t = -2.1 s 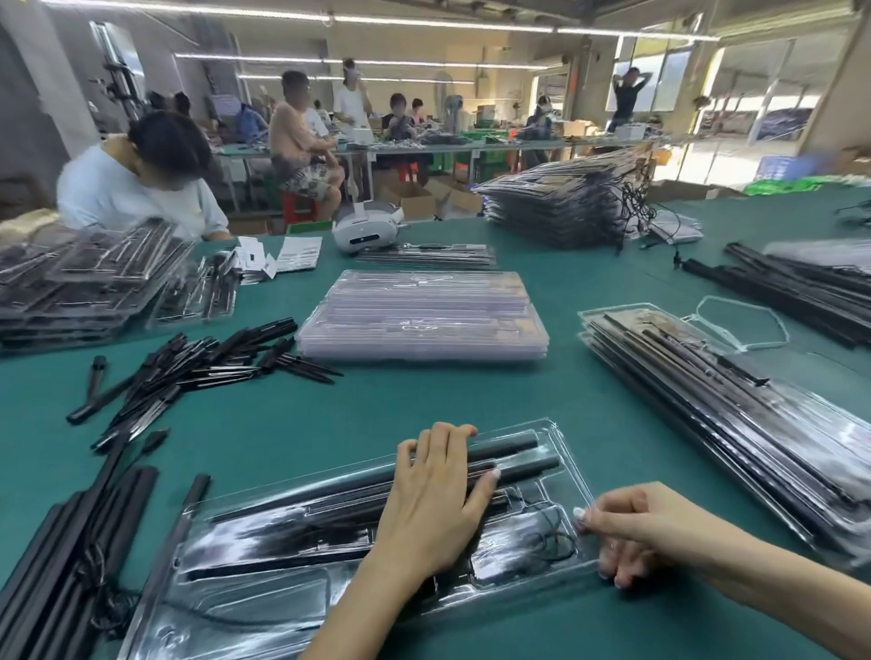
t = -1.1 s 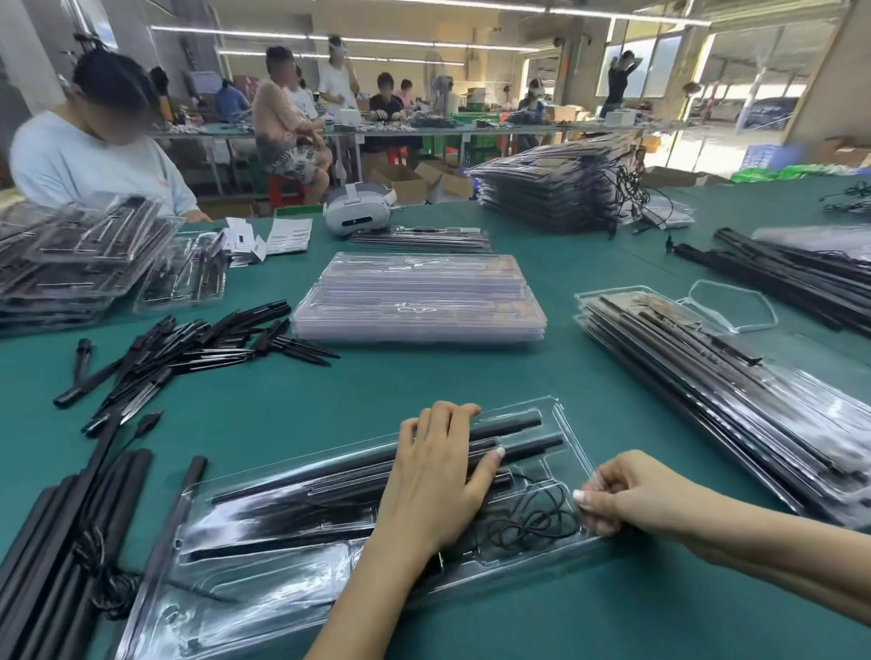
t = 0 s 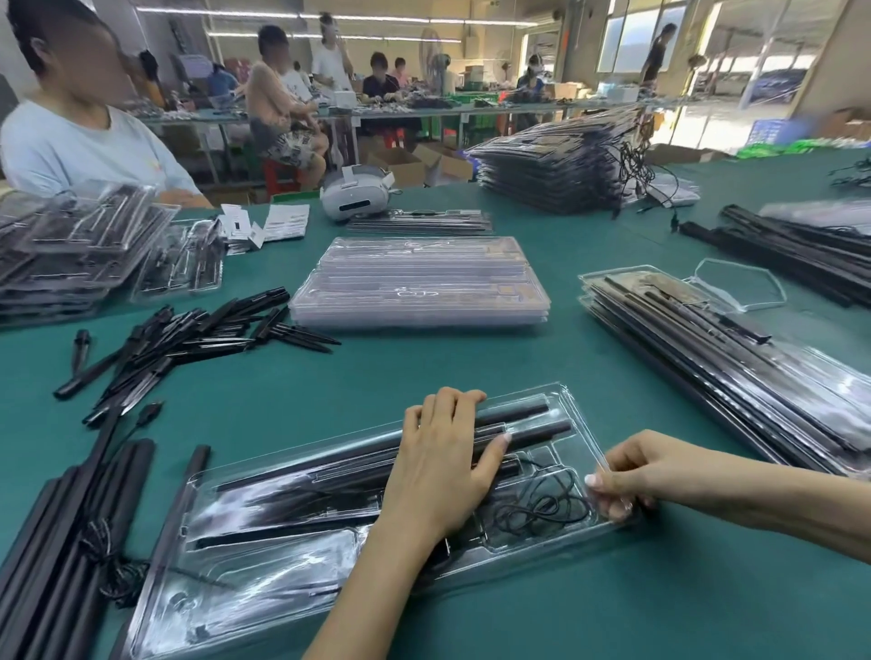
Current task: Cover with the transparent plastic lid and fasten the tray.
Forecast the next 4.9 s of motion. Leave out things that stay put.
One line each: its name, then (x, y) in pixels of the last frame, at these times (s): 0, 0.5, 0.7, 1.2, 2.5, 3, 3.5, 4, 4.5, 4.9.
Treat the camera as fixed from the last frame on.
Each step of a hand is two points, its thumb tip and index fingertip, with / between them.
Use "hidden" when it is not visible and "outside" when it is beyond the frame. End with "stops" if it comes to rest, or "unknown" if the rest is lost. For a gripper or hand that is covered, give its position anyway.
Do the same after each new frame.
clear lidded plastic tray with black lamp parts: (378, 514) (381, 513) (386, 515) (396, 513) (401, 513) (412, 512) (425, 510) (421, 506) stops
left hand: (504, 429)/(484, 390) (502, 429)/(485, 391) (500, 433)/(487, 391) (572, 454)/(575, 400) (612, 484)/(553, 379) unknown
right hand: (574, 481)/(603, 511) (575, 474)/(597, 506) (590, 449)/(608, 468) (587, 493)/(590, 472) (574, 487)/(469, 373) unknown

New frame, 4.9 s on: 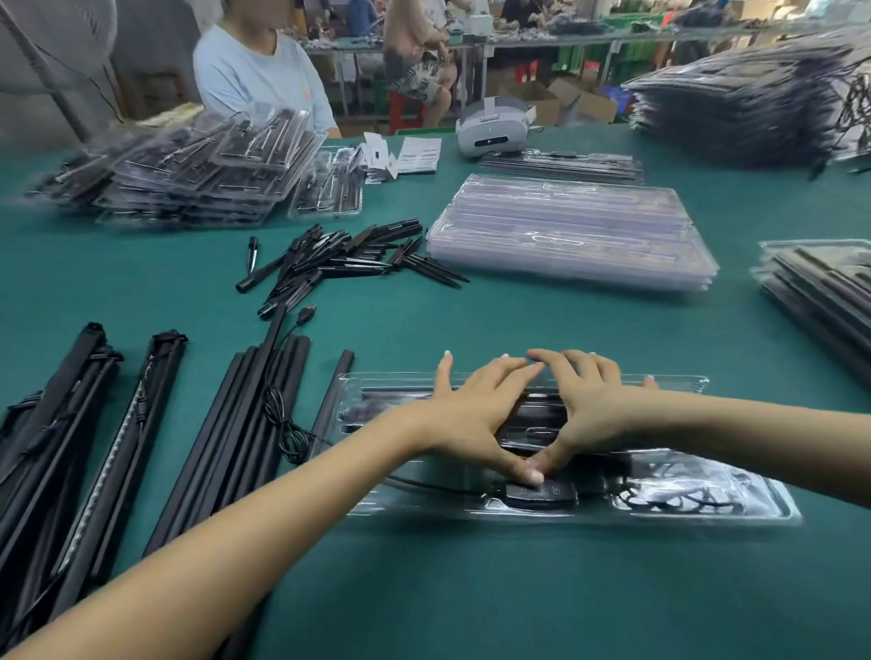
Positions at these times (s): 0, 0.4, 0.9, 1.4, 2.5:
clear lidded plastic tray with black lamp parts: (542, 446) (536, 451) (536, 446) (532, 445) (537, 530)
left hand: (545, 470)/(537, 361) (552, 474)/(535, 369) (556, 468)/(534, 365) (579, 633)/(573, 600) (530, 484)/(542, 440)
right hand: (523, 472)/(530, 349) (535, 468)/(530, 345) (527, 463)/(532, 347) (521, 449)/(528, 369) (556, 440)/(519, 369)

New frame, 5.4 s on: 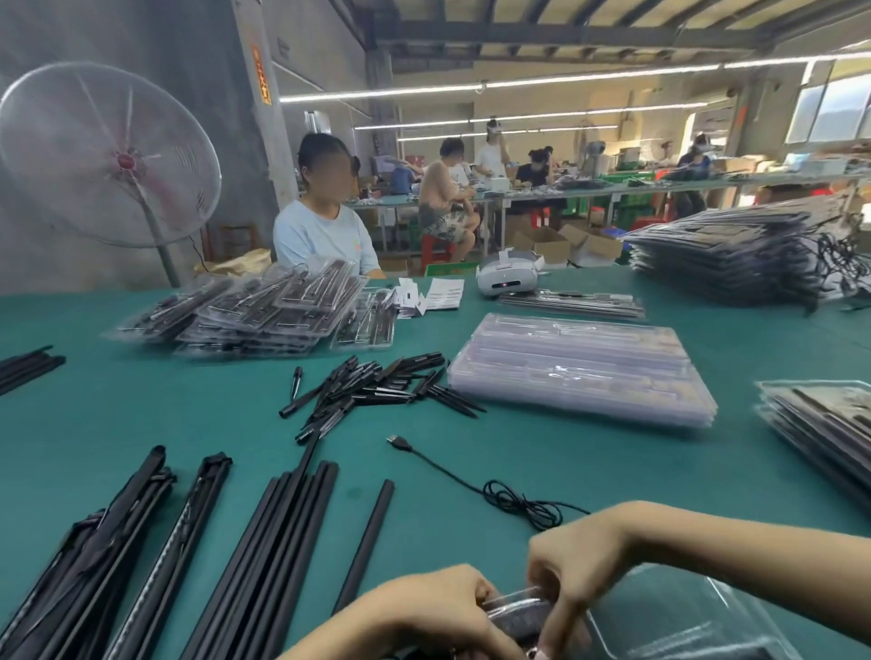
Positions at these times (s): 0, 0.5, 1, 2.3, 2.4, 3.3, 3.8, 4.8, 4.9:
clear lidded plastic tray with black lamp parts: hidden outside outside (681, 621) (666, 580) (681, 592) stops
bundled black USB cable: (521, 505) (521, 505) (521, 505) (435, 473) (414, 513) (420, 609) (423, 580) (410, 589) (408, 589)

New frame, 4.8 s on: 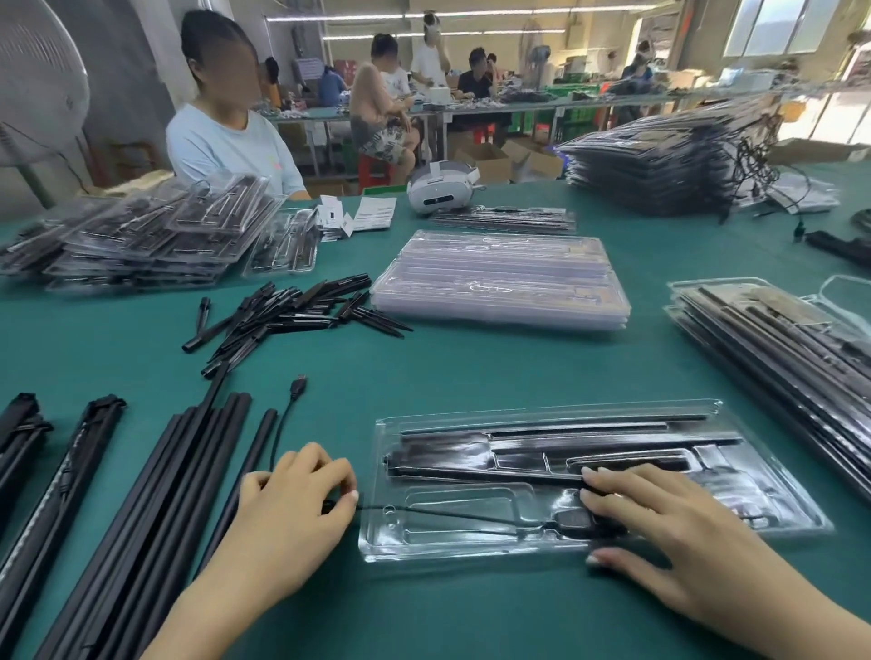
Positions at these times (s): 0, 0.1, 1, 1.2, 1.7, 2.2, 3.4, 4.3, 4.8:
clear lidded plastic tray with black lamp parts: (578, 479) (580, 478) (567, 483) (567, 482) (566, 484) (571, 482) (575, 474) (565, 476) (550, 476)
bundled black USB cable: (327, 505) (325, 505) (311, 503) (311, 503) (311, 503) (311, 503) (319, 518) (274, 462) (274, 462)
left hand: (355, 469)/(356, 483) (371, 463)/(377, 443) (563, 483)/(562, 419) (582, 488)/(564, 415) (597, 507)/(561, 405) (586, 474)/(556, 398) (348, 482)/(348, 488) (408, 524)/(348, 461) (424, 510)/(370, 407)
right hand: (590, 552)/(582, 507) (589, 551)/(585, 511) (562, 499)/(555, 399) (567, 501)/(557, 398) (580, 504)/(567, 391) (571, 505)/(553, 396) (376, 524)/(385, 410) (394, 524)/(306, 412) (398, 517)/(300, 408)

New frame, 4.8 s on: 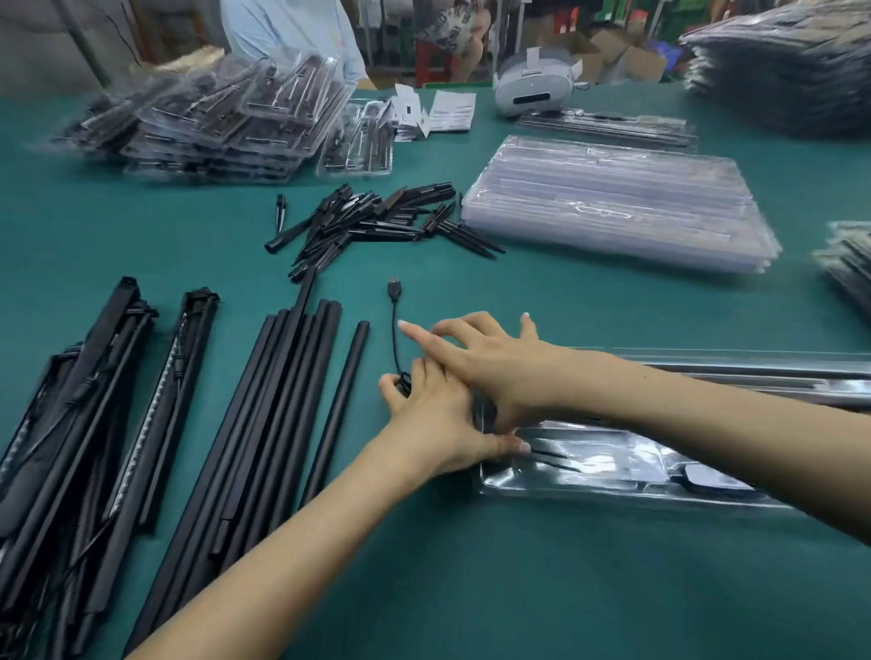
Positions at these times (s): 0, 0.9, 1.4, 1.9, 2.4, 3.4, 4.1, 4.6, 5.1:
clear lidded plastic tray with black lamp parts: (680, 429) (628, 493) (609, 486) (596, 487) (608, 488) (619, 480) (647, 504) (631, 507) (625, 494)
bundled black USB cable: (406, 386) (406, 386) (424, 351) (407, 360) (438, 316) (461, 337) stops
left hand: (527, 442)/(470, 331) (428, 423)/(452, 418) (463, 386)/(466, 411) (465, 416)/(452, 405) (421, 380)/(468, 381) (449, 390)/(454, 394) (462, 381)/(457, 391) (462, 385)/(457, 385) (458, 346)/(451, 359)
right hand: (496, 444)/(402, 324) (452, 323)/(471, 357) (413, 354)/(437, 361) (400, 350)/(429, 356) (421, 319)/(448, 316) (405, 345)/(418, 356) (468, 367)/(471, 367) (472, 369)/(473, 370) (572, 360)/(570, 322)

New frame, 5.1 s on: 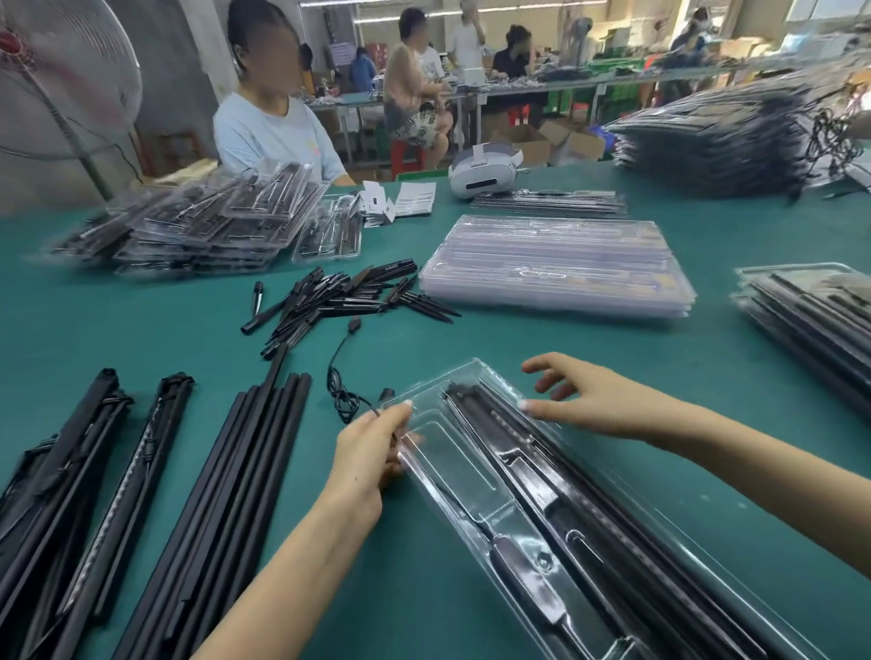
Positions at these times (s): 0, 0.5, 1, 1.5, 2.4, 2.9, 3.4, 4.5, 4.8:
clear lidded plastic tray with black lamp parts: (578, 538) (570, 510) (536, 496) (530, 489) (537, 487) (584, 400) (637, 474) (669, 406) outside
bundled black USB cable: (344, 397) (344, 397) (344, 397) (344, 397) (344, 397) (371, 269) (460, 288) (428, 272) (542, 383)
left hand: (412, 406)/(407, 419) (487, 456)/(442, 422) (521, 488)/(488, 480) (514, 478)/(469, 463) (501, 474)/(494, 471) (465, 351)/(501, 362) (554, 424)/(573, 447) (596, 392)/(609, 396) (786, 472)/(763, 496)
right hand: (511, 409)/(513, 375) (549, 545)/(556, 398) (505, 475)/(542, 374) (497, 473)/(525, 391) (541, 442)/(552, 398) unknown

